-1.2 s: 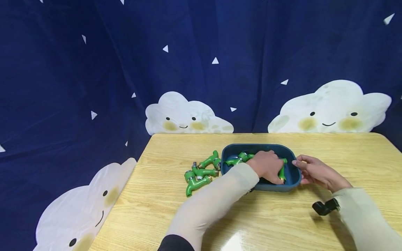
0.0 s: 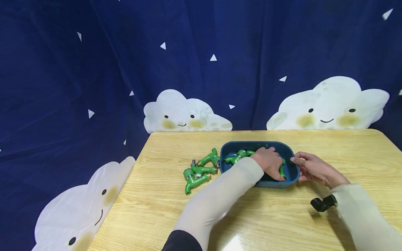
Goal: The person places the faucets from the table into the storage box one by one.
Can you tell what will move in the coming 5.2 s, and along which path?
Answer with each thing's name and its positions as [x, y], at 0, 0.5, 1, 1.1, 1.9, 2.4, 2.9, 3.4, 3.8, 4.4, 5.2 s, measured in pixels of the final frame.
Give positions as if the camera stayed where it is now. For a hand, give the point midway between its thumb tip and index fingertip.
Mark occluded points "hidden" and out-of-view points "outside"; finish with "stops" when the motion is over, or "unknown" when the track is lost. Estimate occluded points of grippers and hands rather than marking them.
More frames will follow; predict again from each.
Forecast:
left hand: [283, 174] [281, 172] [281, 171] [281, 169] [271, 156] [248, 147] [224, 144] [219, 152] [220, 156] [218, 155] [210, 151]

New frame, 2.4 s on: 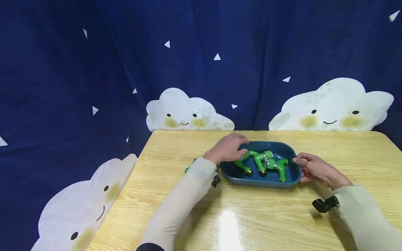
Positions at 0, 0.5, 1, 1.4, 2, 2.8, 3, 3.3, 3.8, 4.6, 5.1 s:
green faucet: [212, 157] [212, 157] [215, 155] [216, 155] [216, 154] [212, 152] [208, 150] [203, 149] stops
left hand: [250, 147] [226, 143] [221, 152] [222, 155] [220, 155] [211, 150] [210, 149] [204, 149] [208, 148] stops

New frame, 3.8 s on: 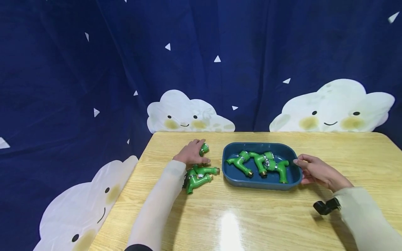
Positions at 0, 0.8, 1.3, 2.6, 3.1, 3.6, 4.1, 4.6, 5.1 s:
green faucet: [202, 151] [202, 152] [202, 151] [203, 149] [209, 149] [211, 147] [216, 145] [231, 149] [241, 157]
left hand: [209, 149] [209, 152] [209, 152] [210, 149] [217, 149] [219, 147] [225, 144] [241, 149] [250, 158]

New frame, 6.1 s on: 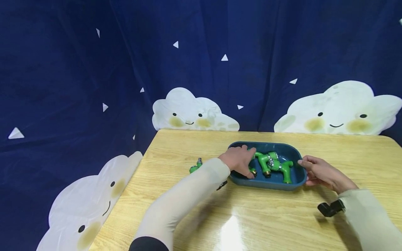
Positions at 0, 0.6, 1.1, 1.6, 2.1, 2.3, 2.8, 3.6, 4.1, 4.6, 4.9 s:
green faucet: [251, 165] hidden hidden hidden hidden [244, 172] stops
green faucet: [193, 170] [193, 170] [193, 170] [193, 170] [193, 170] [193, 170] [193, 170] [193, 170] [193, 170] [193, 170] [202, 175]
left hand: [257, 163] [258, 166] [260, 167] [260, 168] [260, 167] [258, 163] [253, 161] [243, 154] [220, 151] [199, 162] [198, 168]

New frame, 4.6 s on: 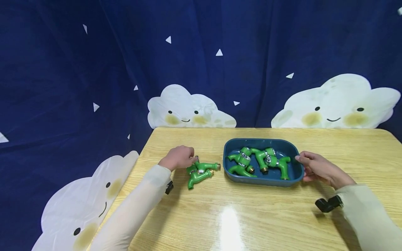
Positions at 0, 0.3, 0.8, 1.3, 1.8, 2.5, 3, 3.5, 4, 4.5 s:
green faucet: [196, 177] [196, 177] [195, 177] [193, 173] [191, 168] [194, 166] [195, 164] stops

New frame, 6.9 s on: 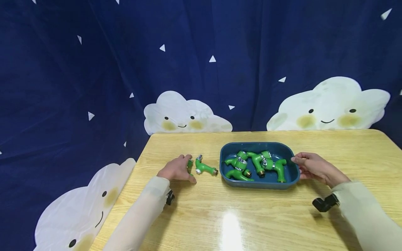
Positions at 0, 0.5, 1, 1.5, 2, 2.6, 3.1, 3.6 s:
green faucet: [189, 167] [189, 162] [189, 159] [191, 157] [200, 154] [209, 156] [220, 155] [230, 154]
left hand: [196, 169] [195, 162] [196, 159] [198, 157] [205, 154] [216, 156] [227, 155] [236, 153]

